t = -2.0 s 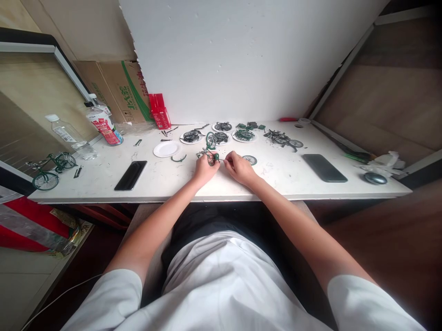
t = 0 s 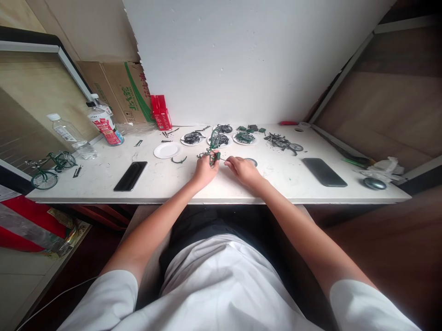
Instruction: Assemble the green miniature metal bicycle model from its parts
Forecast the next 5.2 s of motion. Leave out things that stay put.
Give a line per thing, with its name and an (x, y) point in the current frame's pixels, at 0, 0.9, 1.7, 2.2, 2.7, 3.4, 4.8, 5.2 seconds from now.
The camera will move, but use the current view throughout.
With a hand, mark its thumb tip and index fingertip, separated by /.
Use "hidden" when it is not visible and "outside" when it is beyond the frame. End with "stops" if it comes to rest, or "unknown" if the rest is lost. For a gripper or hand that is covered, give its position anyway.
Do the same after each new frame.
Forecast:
right hand: (225, 162)/(228, 165) (225, 160)/(227, 164) (223, 156)/(225, 165) (223, 157)/(225, 169) (227, 152)/(230, 165) (226, 150)/(225, 167) (228, 153)/(227, 157) (226, 155)/(226, 156)

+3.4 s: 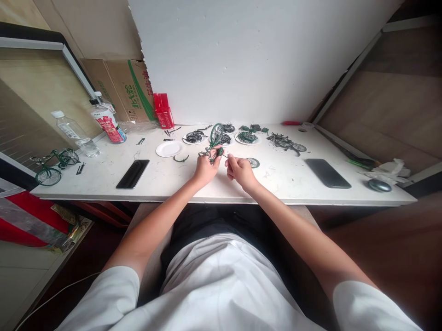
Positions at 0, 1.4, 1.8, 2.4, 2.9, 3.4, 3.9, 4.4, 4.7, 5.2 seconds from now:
left hand: (221, 157)/(223, 147) (219, 158)/(222, 149) (226, 160)/(227, 153) (227, 160)/(225, 155) (224, 157)/(223, 153) (220, 155)/(221, 151) (224, 154)/(222, 152) (224, 154)/(224, 154) stops
right hand: (230, 149)/(228, 166) (231, 152)/(230, 156) (229, 154)/(229, 155) (227, 156)/(227, 162) (225, 158)/(225, 164) (223, 159)/(223, 164) (224, 159)/(230, 164) (225, 160)/(230, 165) (223, 162)/(227, 166) (224, 163)/(225, 163)

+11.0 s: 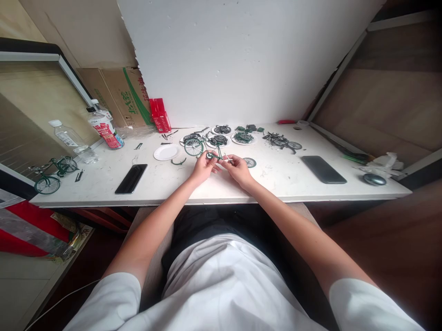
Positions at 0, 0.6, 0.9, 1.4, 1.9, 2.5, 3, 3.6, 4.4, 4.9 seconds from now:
left hand: (220, 156)/(215, 156) (221, 158)/(218, 157) (222, 158)/(218, 156) (222, 158)/(219, 156) (223, 159)/(219, 160) (223, 160)/(223, 162) stops
right hand: (219, 160)/(222, 161) (220, 161)/(224, 163) (221, 160)/(225, 163) (221, 159)/(225, 164) (224, 155)/(227, 161) (227, 154)/(228, 158) (226, 155)/(227, 158) (226, 158)/(225, 158) stops

